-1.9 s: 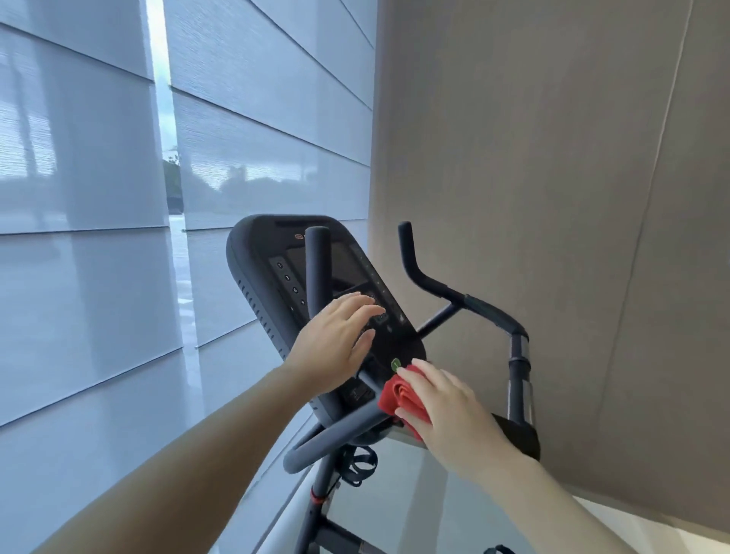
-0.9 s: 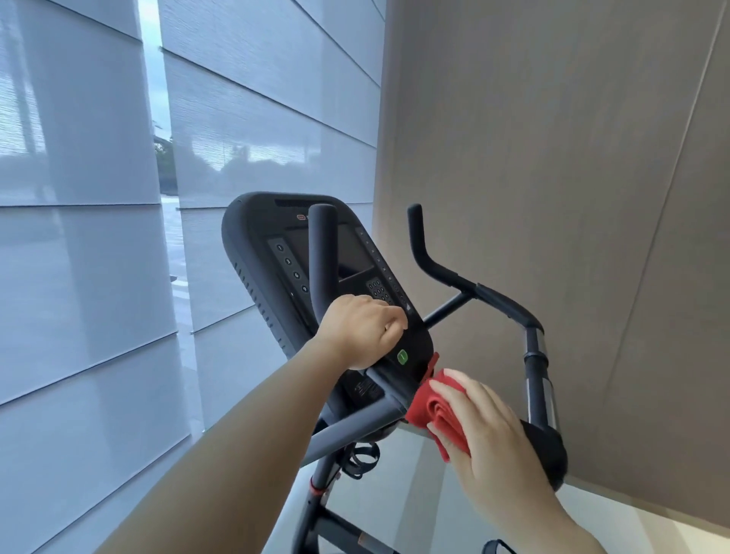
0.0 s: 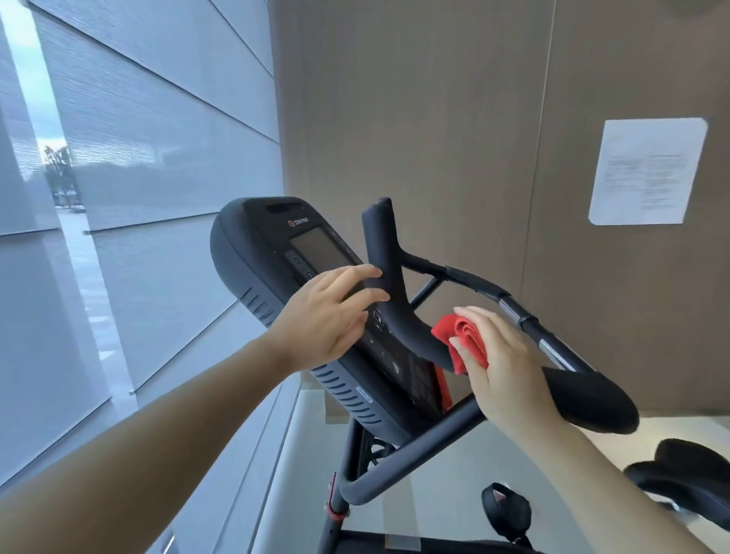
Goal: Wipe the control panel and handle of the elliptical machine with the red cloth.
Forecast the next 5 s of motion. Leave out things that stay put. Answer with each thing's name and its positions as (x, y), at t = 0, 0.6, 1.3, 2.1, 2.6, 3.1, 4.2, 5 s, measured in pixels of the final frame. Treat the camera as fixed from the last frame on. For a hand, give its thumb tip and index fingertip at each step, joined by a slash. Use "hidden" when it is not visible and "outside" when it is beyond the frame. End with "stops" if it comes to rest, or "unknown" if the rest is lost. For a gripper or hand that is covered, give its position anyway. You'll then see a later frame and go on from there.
red cloth: (461, 340) (441, 358) (426, 349) (445, 333) (422, 230) (412, 306) (425, 239) (419, 302)
left hand: (360, 309)/(379, 295) (345, 304)/(344, 295) (346, 304)/(344, 293) (350, 306)/(351, 285) (333, 292)/(295, 246) (333, 295)/(299, 254) (332, 295)/(298, 257) (331, 297)/(299, 265)
right hand: (454, 333)/(453, 313) (414, 379)/(436, 320) (403, 358)/(436, 310) (431, 325)/(430, 300) (417, 214)/(416, 199) (408, 296)/(390, 275) (418, 220)/(409, 214) (411, 298)/(400, 259)

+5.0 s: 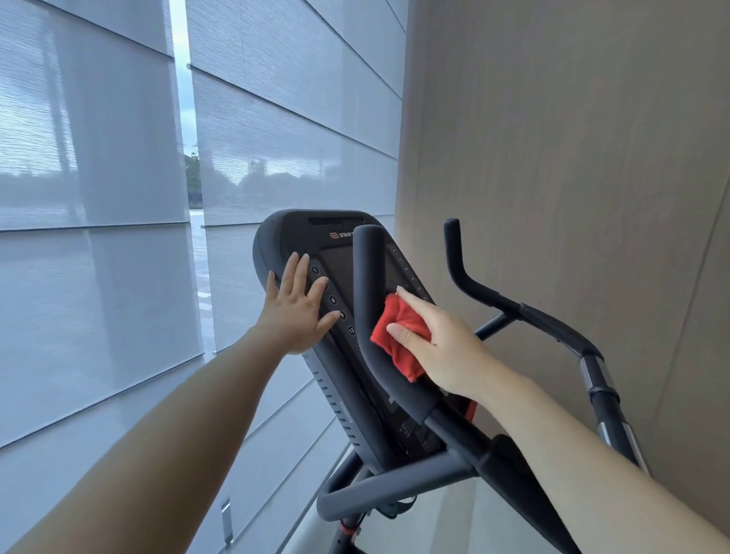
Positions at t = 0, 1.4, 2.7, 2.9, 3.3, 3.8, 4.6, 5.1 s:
red cloth: (400, 332) (388, 368) (418, 379) (416, 399) (530, 383) (517, 462) (521, 455) (534, 462)
left hand: (338, 309)/(321, 274) (337, 312)/(326, 288) (334, 319)/(328, 294) (328, 336)/(334, 304) (360, 326)/(371, 298) (487, 351)/(481, 346) (478, 351)/(481, 354) (477, 353)/(477, 359)
right hand: (384, 326)/(396, 283) (364, 381)/(393, 321) (386, 380)/(427, 339) (394, 426)/(413, 359) (504, 371)/(510, 319) (501, 464)/(477, 397) (508, 441)/(492, 396) (518, 454)/(519, 402)

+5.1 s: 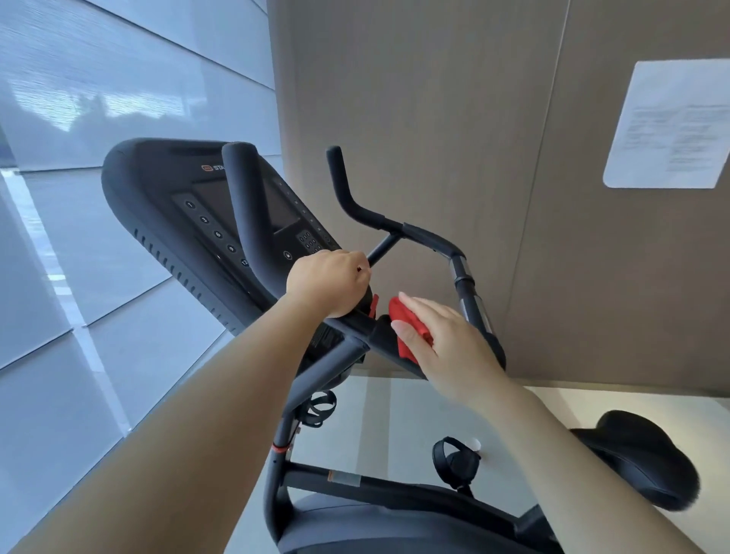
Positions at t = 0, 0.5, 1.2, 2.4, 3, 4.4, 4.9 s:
red cloth: (407, 327) (412, 323) (411, 326) (450, 347) (428, 358) (435, 370) (464, 373)
left hand: (361, 258)/(363, 266) (355, 251)/(361, 256) (345, 258)/(349, 258) (352, 265)/(349, 270) (359, 262)/(357, 268) (361, 263)/(357, 278) (358, 263)/(357, 272)
right hand: (394, 321)/(395, 288) (401, 317)/(392, 286) (407, 320)/(385, 292) (450, 344)/(418, 314) (412, 376)/(413, 312) (420, 369)/(431, 332) (455, 364)/(449, 329)

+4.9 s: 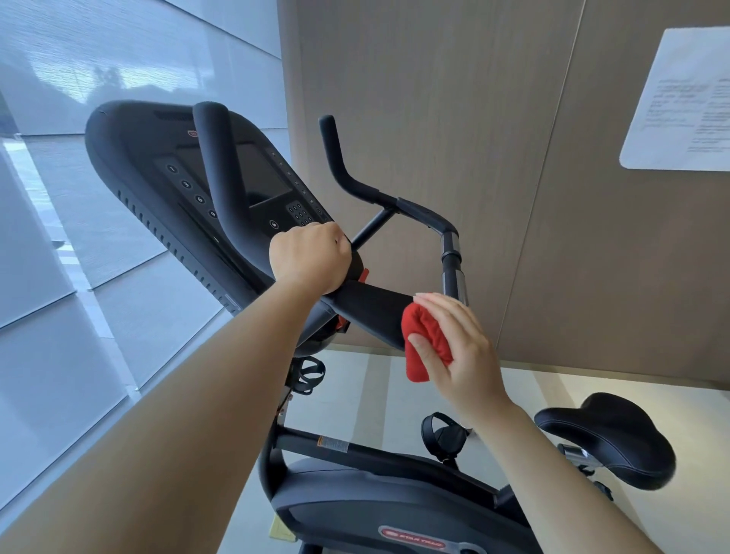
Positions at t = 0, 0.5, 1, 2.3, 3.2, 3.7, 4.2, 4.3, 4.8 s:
red cloth: (423, 338) (440, 313) (427, 280) (462, 317) (472, 325) (471, 309) (468, 309) (464, 304) (465, 304)
left hand: (333, 230)/(335, 240) (336, 227)/(338, 234) (337, 239)/(346, 240) (340, 247)/(350, 251) (386, 265)/(371, 272) (380, 268)/(368, 278) (378, 270)/(369, 279) (378, 269)/(369, 278) (378, 270)/(376, 279)
right hand: (412, 328)/(414, 297) (434, 295)/(420, 278) (422, 264)/(403, 258) (461, 307)/(435, 290) (471, 341)/(455, 304) (479, 310)/(444, 295) (471, 302)/(442, 295) (467, 293)/(441, 288) (467, 294)/(440, 290)

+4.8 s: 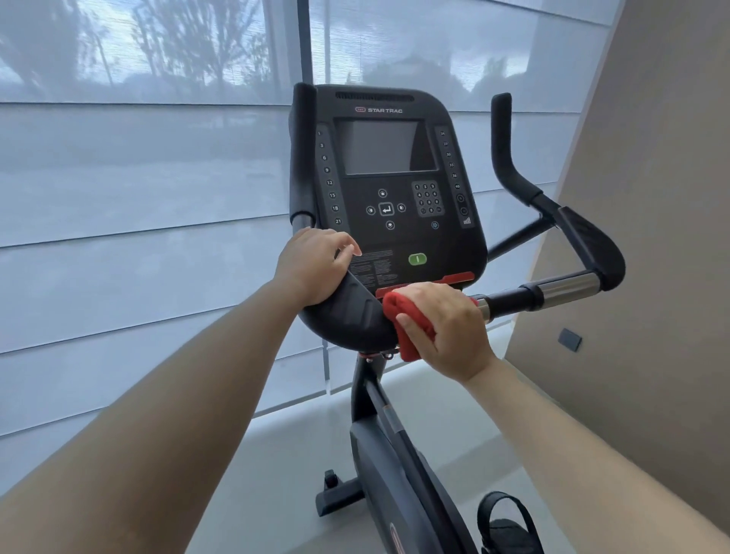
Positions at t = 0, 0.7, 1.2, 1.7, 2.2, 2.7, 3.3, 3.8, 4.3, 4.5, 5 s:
red cloth: (407, 319) (430, 308) (469, 298) (476, 297) (419, 317) (453, 311) (467, 307) (461, 309) (522, 290) (501, 298) (510, 297)
left hand: (347, 241)/(357, 253) (350, 246)/(361, 258) (352, 247)/(357, 252) (378, 245)/(377, 248) (373, 246)/(378, 252) (376, 253)/(383, 259) (380, 258)/(384, 267) (379, 257)/(384, 267) (448, 266)/(441, 273) (448, 268)/(439, 278) (442, 270)/(439, 284)
right hand: (401, 305)/(396, 290) (427, 288)/(424, 287) (468, 279)/(462, 279) (475, 279)/(467, 284) (414, 301)/(405, 294) (448, 301)/(438, 287) (456, 300)/(452, 278) (450, 295)/(447, 290) (514, 270)/(512, 272) (494, 284)/(487, 285) (503, 281)/(496, 285)

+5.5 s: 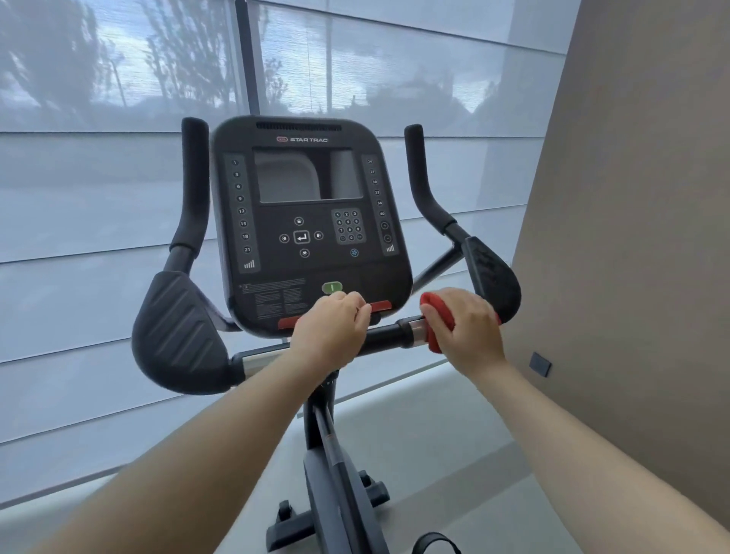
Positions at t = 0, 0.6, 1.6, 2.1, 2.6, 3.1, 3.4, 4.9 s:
red cloth: (437, 316) (428, 324) (431, 321) (436, 322) (438, 316) (425, 322) (416, 324) (329, 341)
left hand: (364, 303)/(360, 313) (366, 301)/(362, 315) (373, 304)/(368, 310) (364, 301)/(363, 306) (358, 300)/(357, 311) (360, 298)/(360, 305) (360, 297)/(361, 304) (260, 294)/(267, 298)
right hand: (428, 300)/(431, 300) (421, 311)/(418, 306) (425, 306)/(424, 302) (428, 312)/(427, 303) (435, 303)/(428, 303) (419, 309)/(416, 304) (410, 311)/(410, 303) (317, 324)/(321, 319)

